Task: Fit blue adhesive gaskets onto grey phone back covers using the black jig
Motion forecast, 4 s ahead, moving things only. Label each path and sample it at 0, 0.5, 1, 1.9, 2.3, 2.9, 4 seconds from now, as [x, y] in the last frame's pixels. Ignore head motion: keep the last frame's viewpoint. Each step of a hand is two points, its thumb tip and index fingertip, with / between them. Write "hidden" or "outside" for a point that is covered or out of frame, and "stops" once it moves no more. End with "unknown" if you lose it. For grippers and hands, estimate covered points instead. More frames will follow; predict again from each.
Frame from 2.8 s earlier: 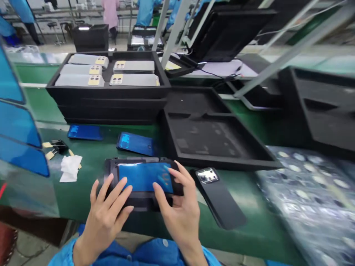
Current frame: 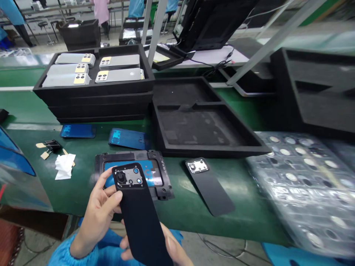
grey phone back cover: [140, 216] [136, 218] [137, 216] [134, 173] stops
left hand: [123, 189]/[116, 167] [122, 187]/[114, 174] [115, 186]/[111, 177] [108, 171]/[103, 165] stops

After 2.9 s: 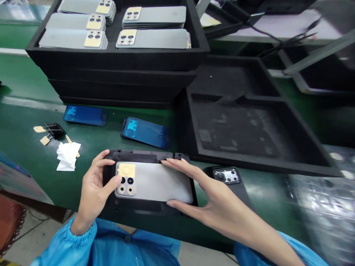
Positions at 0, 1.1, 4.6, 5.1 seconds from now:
grey phone back cover: [154, 183] [153, 180] hidden outside
right hand: [173, 194]/[164, 163] [172, 197]/[177, 171] unknown

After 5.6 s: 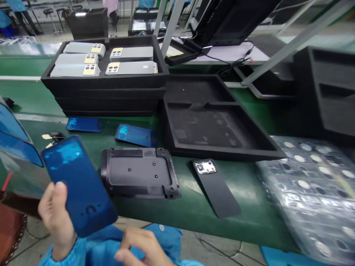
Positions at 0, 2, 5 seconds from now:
blue adhesive gasket film: [79, 185] hidden [134, 132]
grey phone back cover: [79, 185] [142, 195] [134, 132]
left hand: [60, 181]/[61, 204] [120, 209]/[121, 213] [92, 189]/[94, 175]

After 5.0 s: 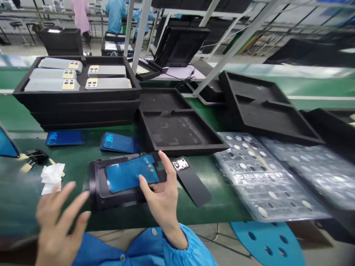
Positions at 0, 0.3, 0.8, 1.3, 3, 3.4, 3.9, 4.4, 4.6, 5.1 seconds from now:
blue adhesive gasket film: [132, 174] [127, 175] [126, 177] [126, 178] [127, 176] [127, 176] hidden hidden hidden hidden
grey phone back cover: [191, 181] [191, 181] [188, 175] [190, 178] [149, 222] [145, 179] [132, 179] stops
left hand: [83, 210]/[85, 194] [120, 203]/[120, 182] [117, 194]/[119, 178] [116, 194]/[119, 178] [103, 199]/[99, 185] [91, 176]/[88, 172] [99, 174]/[94, 170] [103, 180]/[93, 173] stops
right hand: [143, 174]/[160, 152] [139, 180]/[154, 157] [181, 172]/[189, 161] [186, 183]/[196, 173] outside/[159, 210] [159, 197]/[159, 168] [147, 192]/[136, 166] [145, 192]/[132, 166] stops

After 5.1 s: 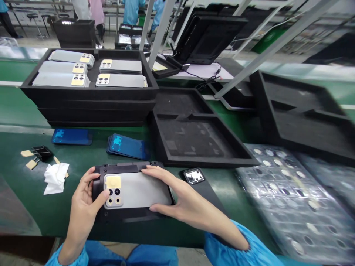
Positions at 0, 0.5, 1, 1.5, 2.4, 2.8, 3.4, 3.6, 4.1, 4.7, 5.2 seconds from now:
grey phone back cover: [138, 190] [137, 190] [137, 190] [137, 190] [136, 190] [133, 189] [136, 189] [137, 189] [135, 188] [133, 188] [142, 197]
left hand: [107, 188]/[96, 179] [107, 188]/[97, 180] [107, 186]/[98, 177] [107, 186]/[100, 178] [107, 186]/[101, 180] [107, 185]/[101, 179] [108, 184]/[101, 179] [109, 185]/[101, 179] [108, 184]/[100, 180] [106, 185]/[99, 182] [106, 214]/[102, 210]
right hand: [153, 204]/[140, 173] [151, 202]/[139, 172] [151, 202]/[138, 171] [151, 202]/[138, 172] [146, 207]/[134, 179] [142, 216]/[138, 181] [159, 212]/[161, 184] [154, 224]/[157, 193] [108, 206]/[117, 179] [147, 182]/[143, 171] [152, 180]/[157, 183]

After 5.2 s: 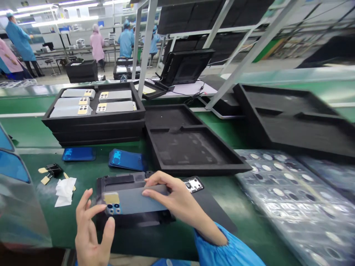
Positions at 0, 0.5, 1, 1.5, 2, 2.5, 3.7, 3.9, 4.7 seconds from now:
blue adhesive gasket film: hidden [104, 165] [139, 162] [147, 168] [137, 162] [112, 147] [98, 143] [98, 143] [68, 138]
grey phone back cover: [136, 200] [104, 165] [139, 162] [147, 168] [137, 162] [112, 147] [98, 143] [98, 143] [68, 138]
left hand: [107, 215]/[104, 211] [89, 156]/[112, 147] [135, 131]/[152, 132] [153, 143]/[172, 169] [132, 136]/[162, 141] [91, 120]/[115, 113] [77, 118]/[100, 114] [74, 119]/[98, 114] [90, 119]/[122, 126]
right hand: [142, 185]/[148, 189] [123, 196]/[116, 198] [157, 142]/[159, 129] [150, 143]/[152, 153] [161, 137]/[169, 135] [123, 151]/[138, 167] [116, 167]/[119, 174] [115, 168]/[117, 174] [116, 172]/[125, 187]

